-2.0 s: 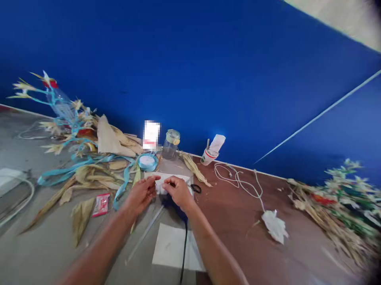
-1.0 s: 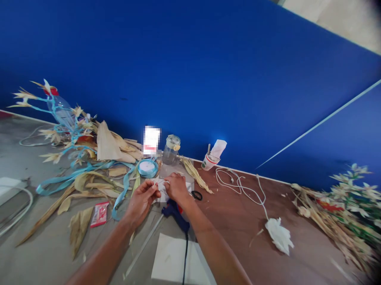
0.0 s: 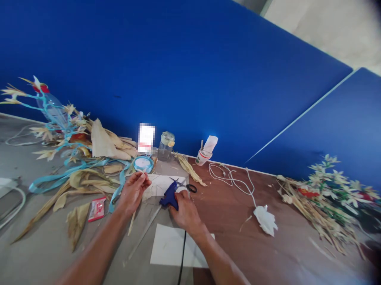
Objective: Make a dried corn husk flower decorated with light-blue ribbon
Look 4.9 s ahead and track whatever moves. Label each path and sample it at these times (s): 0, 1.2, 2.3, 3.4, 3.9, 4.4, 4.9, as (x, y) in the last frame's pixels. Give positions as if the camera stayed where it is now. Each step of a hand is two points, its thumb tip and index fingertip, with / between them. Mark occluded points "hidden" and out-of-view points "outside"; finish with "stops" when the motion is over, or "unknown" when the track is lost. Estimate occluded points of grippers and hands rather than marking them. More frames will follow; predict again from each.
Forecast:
small corn husk flower on a stick: (145, 172) (155, 177) stops
left hand: (147, 175)/(144, 175) (157, 180)/(155, 180) (156, 180)/(155, 181) (157, 180)/(155, 181) (156, 179)/(155, 181) (156, 179)/(154, 180) (154, 179)/(151, 178)
right hand: (172, 206)/(173, 198) (163, 202)/(164, 202) (163, 203)/(165, 205) (162, 204)/(164, 206) (163, 203)/(164, 205) (164, 201)/(165, 206) (169, 199)/(171, 197)

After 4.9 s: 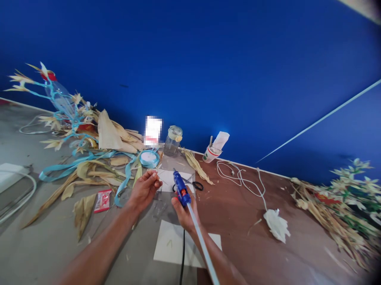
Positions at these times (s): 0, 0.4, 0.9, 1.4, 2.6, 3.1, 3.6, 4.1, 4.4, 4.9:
blue hot glue gun: (182, 189) (181, 188) (173, 193) (176, 194) stops
small corn husk flower on a stick: (158, 170) (155, 168) (152, 166) (152, 168) (161, 171) (163, 170) (163, 171) (162, 172) (164, 179) (165, 182)
pale corn husk petal piece: hidden hidden hidden (159, 181) (167, 178) (167, 175) (167, 176) (168, 178) (166, 182) (167, 185)
left hand: (159, 174)/(157, 174) (158, 171)/(154, 174) (155, 169)/(152, 173) (153, 169)/(151, 171) (161, 175)/(158, 176) (161, 174)/(163, 177) (164, 176)/(161, 181) (165, 177)/(160, 182) (167, 180)/(163, 185) (167, 181)/(163, 186)
right hand: (174, 197)/(176, 194) (181, 197)/(185, 190) (174, 184)/(174, 183) (162, 182)/(157, 179) (172, 172)/(172, 173) (170, 181)/(164, 181) (168, 184)/(160, 180) (176, 178)/(167, 171) (168, 185)/(160, 183) (171, 186)/(162, 184)

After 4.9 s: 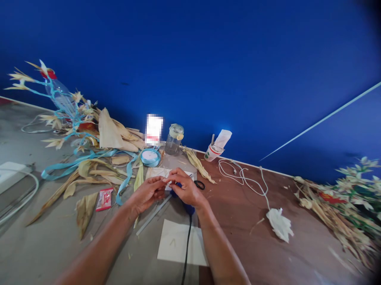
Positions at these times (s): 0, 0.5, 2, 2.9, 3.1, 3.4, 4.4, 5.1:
small corn husk flower on a stick: (167, 181) (167, 174) (171, 177) (172, 178) (172, 178) (172, 179) (169, 173) (168, 175)
right hand: (172, 185)/(164, 183) (172, 180)/(172, 181) (175, 174)/(177, 178) (175, 176)/(176, 177) (175, 176)/(176, 177) (175, 177)/(176, 177) (172, 174)/(171, 174) (170, 176)/(169, 178)

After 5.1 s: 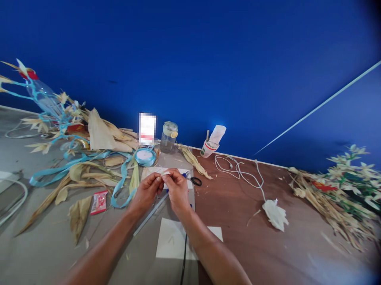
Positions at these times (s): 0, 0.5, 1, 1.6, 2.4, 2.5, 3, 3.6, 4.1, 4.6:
left hand: (162, 177)/(163, 183) (160, 175)/(160, 180) (163, 179)/(164, 186) (159, 176)/(160, 182) (161, 181)/(156, 190) (162, 182)/(157, 191) (161, 180)/(162, 187) (161, 181)/(160, 190) stops
right hand: (164, 175)/(163, 177) (164, 177)/(165, 173) (161, 177)/(162, 178) (167, 177)/(167, 167) (159, 179)/(157, 183) (160, 179)/(159, 186) (165, 177)/(164, 183) (165, 180)/(165, 177) (170, 172)/(161, 178) (160, 184)/(167, 159)

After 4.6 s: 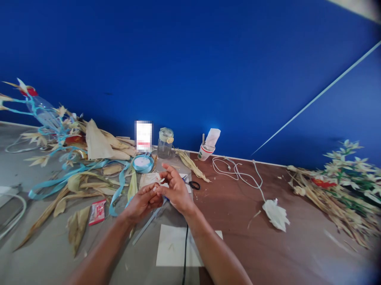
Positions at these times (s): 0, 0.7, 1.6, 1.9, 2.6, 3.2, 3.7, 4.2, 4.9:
left hand: (160, 187)/(155, 196) (159, 187)/(158, 197) (158, 183)/(159, 189) (157, 183)/(156, 188) (154, 183)/(155, 188) (158, 184)/(158, 191) (155, 183)/(155, 189) (157, 184)/(157, 191) (161, 185)/(162, 192)
right hand: (156, 190)/(163, 165) (168, 178)/(163, 168) (166, 179)/(164, 171) (161, 181)/(161, 177) (171, 174)/(168, 174) (162, 179)/(162, 179) (165, 178)/(162, 177) (161, 178)/(160, 183) (162, 179)/(162, 186)

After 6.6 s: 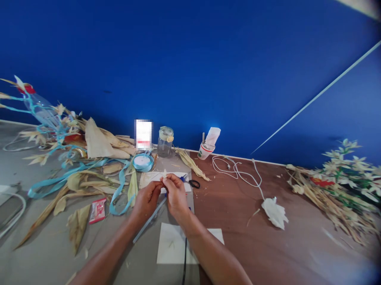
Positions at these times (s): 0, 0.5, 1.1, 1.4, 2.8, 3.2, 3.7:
small corn husk flower on a stick: (164, 176) (161, 176) (156, 174) (152, 173) (135, 170) (134, 168) (140, 170)
pale corn husk petal piece: (164, 176) (161, 176) (156, 174) (152, 173) (135, 170) (134, 168) (140, 170)
pale corn husk petal piece: hidden hidden hidden hidden (151, 183) (146, 185) (158, 174)
left hand: (161, 187)/(165, 186) (158, 185)/(162, 187) (153, 181)/(156, 182) (149, 179)/(153, 181) (135, 174)/(139, 174) (137, 175)/(141, 175) (144, 175)/(145, 177)
right hand: (162, 179)/(164, 180) (159, 182)/(163, 182) (171, 172)/(169, 174) (172, 172)/(171, 175) (156, 178)/(152, 175) (146, 183)/(148, 185) (163, 172)/(164, 177)

